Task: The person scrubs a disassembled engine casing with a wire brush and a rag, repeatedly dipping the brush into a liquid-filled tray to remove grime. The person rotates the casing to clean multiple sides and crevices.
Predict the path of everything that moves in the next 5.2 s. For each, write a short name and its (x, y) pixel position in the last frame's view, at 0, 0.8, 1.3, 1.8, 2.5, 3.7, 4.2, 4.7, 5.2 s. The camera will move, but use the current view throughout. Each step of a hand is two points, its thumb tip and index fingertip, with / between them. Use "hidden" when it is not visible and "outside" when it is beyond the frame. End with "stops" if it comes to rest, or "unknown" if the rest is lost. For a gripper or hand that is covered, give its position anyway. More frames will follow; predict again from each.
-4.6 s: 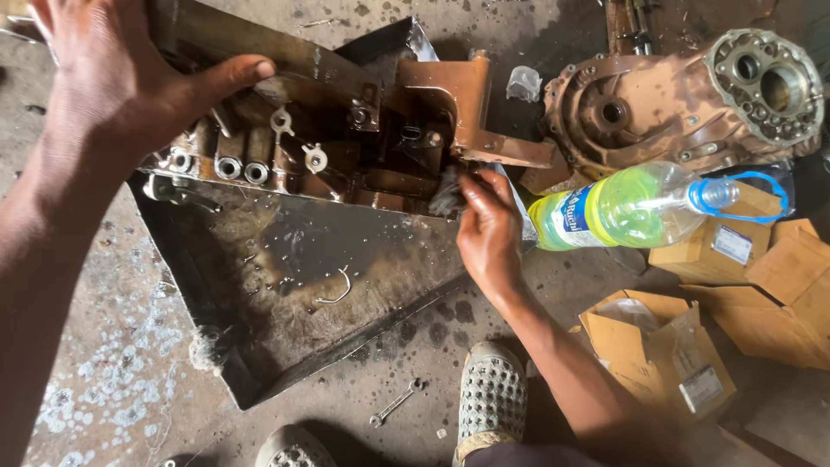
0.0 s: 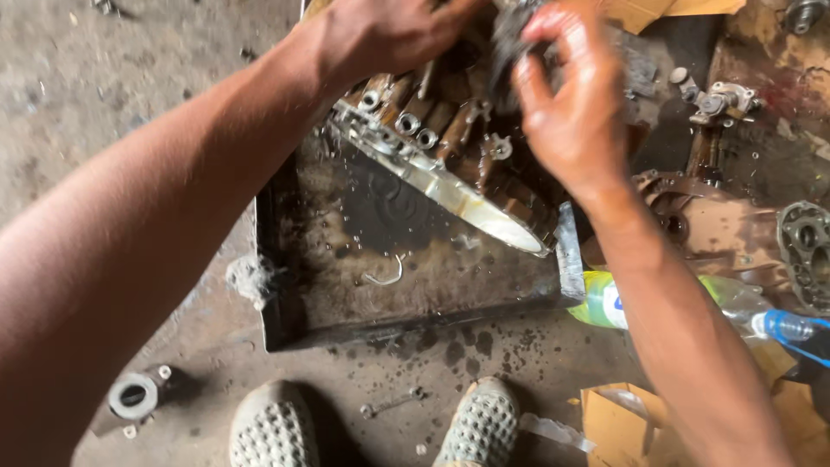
large brown engine casing with silver interior: hidden hidden hidden (514, 113) (419, 154) (532, 148) (451, 92) (468, 98) (536, 79)
grey steel wool scrubber: (515, 45) (367, 196) (431, 223) (431, 223) (431, 223) (431, 223) (431, 223) (422, 224) (413, 226)
right hand: (515, 69)/(529, 36) (366, 225)/(360, 191) (482, 254)/(476, 243) (720, 185)/(683, 181) (695, 201)/(671, 244) (782, 90)/(756, 116) (567, 184)/(566, 176) (436, 304)/(431, 284) (407, 232)/(413, 215)

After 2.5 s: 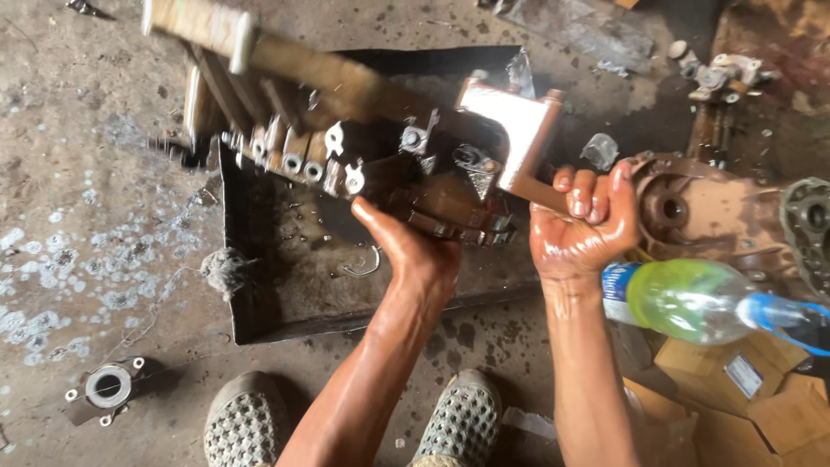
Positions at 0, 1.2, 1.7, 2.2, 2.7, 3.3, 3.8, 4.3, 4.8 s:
large brown engine casing with silver interior: (357, 130) (438, 108) (323, 42) (338, 45) (411, 29) (407, 8) (355, 6) outside outside
grey steel wool scrubber: (411, 217) (411, 217) (411, 217) (402, 218) (393, 220) (453, 226) outside hidden hidden
left hand: (358, 196)/(408, 164) (276, 88)/(396, 81) outside outside outside outside outside outside outside
right hand: (634, 167)/(615, 214) (662, 26)/(650, 60) (448, 130)/(459, 128) (374, 277)/(376, 260) (383, 224)/(391, 208) (452, 203)/(453, 187) outside (415, 51)/outside (439, 90)/(439, 44)

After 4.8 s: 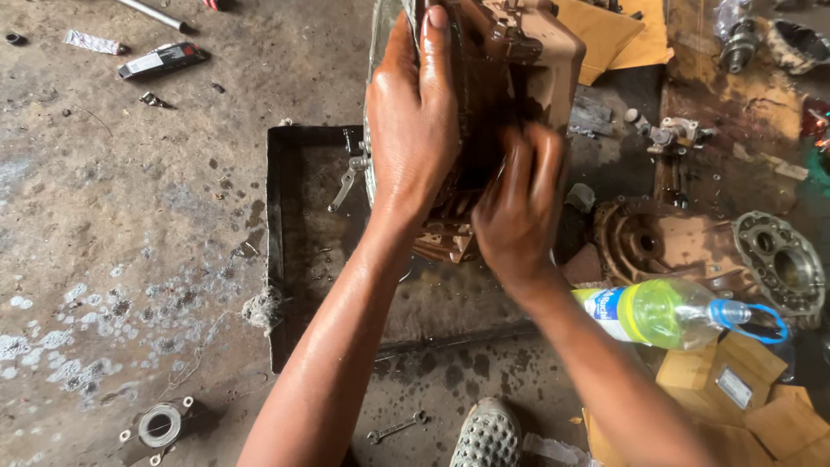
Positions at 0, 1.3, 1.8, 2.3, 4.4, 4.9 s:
large brown engine casing with silver interior: (467, 117) (481, 122) (477, 130) (473, 139) hidden (468, 129)
grey steel wool scrubber: hidden hidden (454, 231) hidden (459, 218) (482, 235)
left hand: (434, 14)/(418, 6) (500, 35)/(482, 60) unknown
right hand: (501, 170)/(505, 141) (418, 251)/(418, 241) (446, 253)/(445, 241) (404, 285)/(403, 269) (458, 231)/(463, 220) (472, 200)/(471, 185)

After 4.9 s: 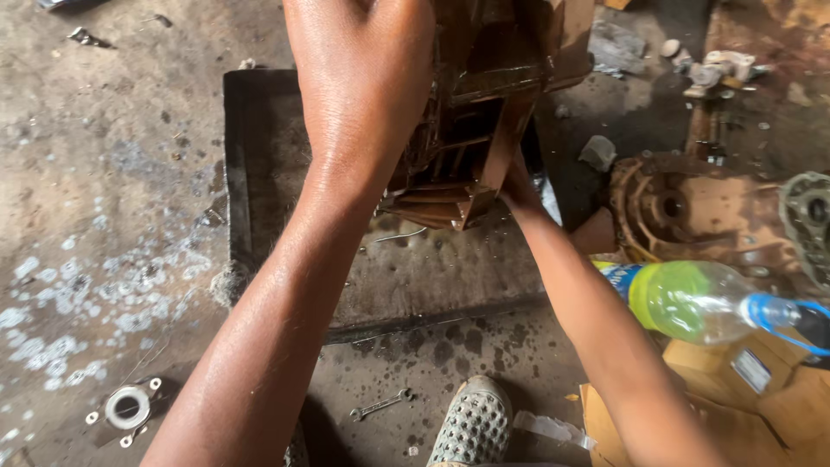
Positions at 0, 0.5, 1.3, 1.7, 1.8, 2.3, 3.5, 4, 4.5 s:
large brown engine casing with silver interior: (460, 91) (464, 88) (410, 88) (426, 97) (428, 92) (496, 83) outside outside outside
grey steel wool scrubber: (481, 206) (501, 217) (465, 217) (444, 217) (439, 217) hidden outside outside outside
left hand: outside/(422, 18) outside outside outside outside/(423, 6) outside outside outside outside
right hand: (471, 153)/(470, 134) (501, 211)/(503, 196) (429, 241)/(410, 225) (428, 241)/(420, 219) (441, 249)/(434, 232) (488, 158)/(487, 148) outside outside outside

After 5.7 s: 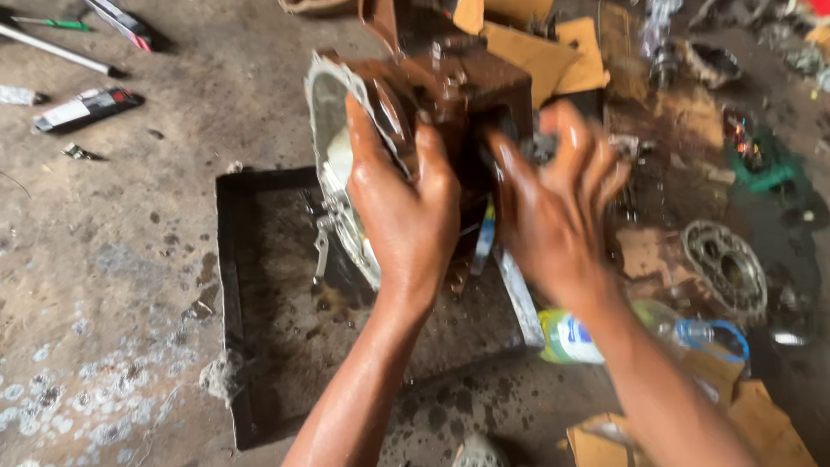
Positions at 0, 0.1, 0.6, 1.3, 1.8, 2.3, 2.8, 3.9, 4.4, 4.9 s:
large brown engine casing with silver interior: (425, 143) (422, 142) (406, 155) (393, 151) (388, 148) (391, 153) (393, 174) (424, 207) (388, 194) (361, 184)
grey steel wool scrubber: (538, 147) (498, 115) (488, 161) (400, 190) (388, 194) (402, 213) (424, 279) (467, 299) (470, 235) (431, 277)
left hand: (416, 126)/(344, 86) (413, 123)/(344, 84) (402, 117)/(344, 77) (351, 110)/(385, 113) (351, 108)/(369, 90) (370, 123)/(356, 103) (363, 118)/(336, 90) (428, 176)/(424, 182) unknown
right hand: (497, 176)/(488, 146) (481, 144)/(483, 135) (497, 184)/(484, 140) (419, 217)/(414, 178) (418, 218)/(402, 186) (415, 221)/(412, 196) (420, 283)/(420, 261) (472, 298)/(478, 261) (483, 230)/(484, 187) (417, 289)/(419, 282)

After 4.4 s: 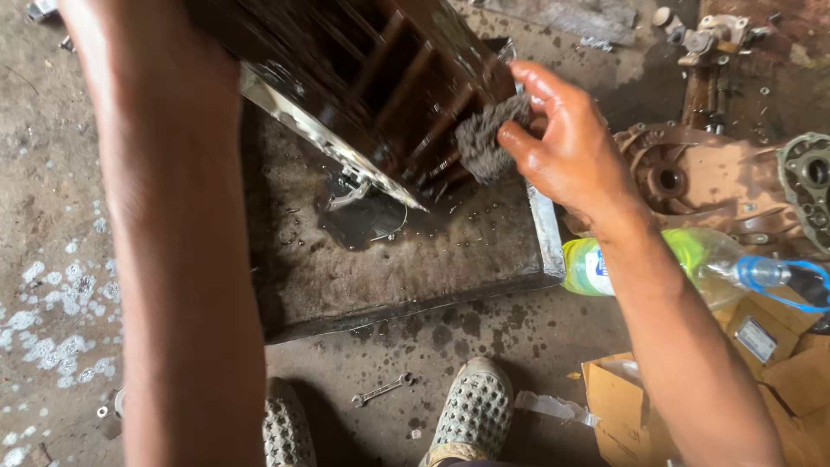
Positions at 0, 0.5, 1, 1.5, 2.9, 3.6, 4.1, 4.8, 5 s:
large brown engine casing with silver interior: (356, 66) (339, 54) (327, 45) (306, 19) (286, 25) (263, 44) (294, 43) (259, 10) (271, 8)
grey steel wool scrubber: (490, 137) (447, 186) (422, 214) outside (339, 42) outside (402, 157) (453, 44) (429, 82)
right hand: (509, 132)/(520, 69) (442, 196)/(447, 188) (434, 223)/(427, 208) outside (344, 98)/(311, 41) (260, 36)/outside (409, 172)/(409, 140) (476, 115)/(482, 31) (399, 153)/(425, 102)

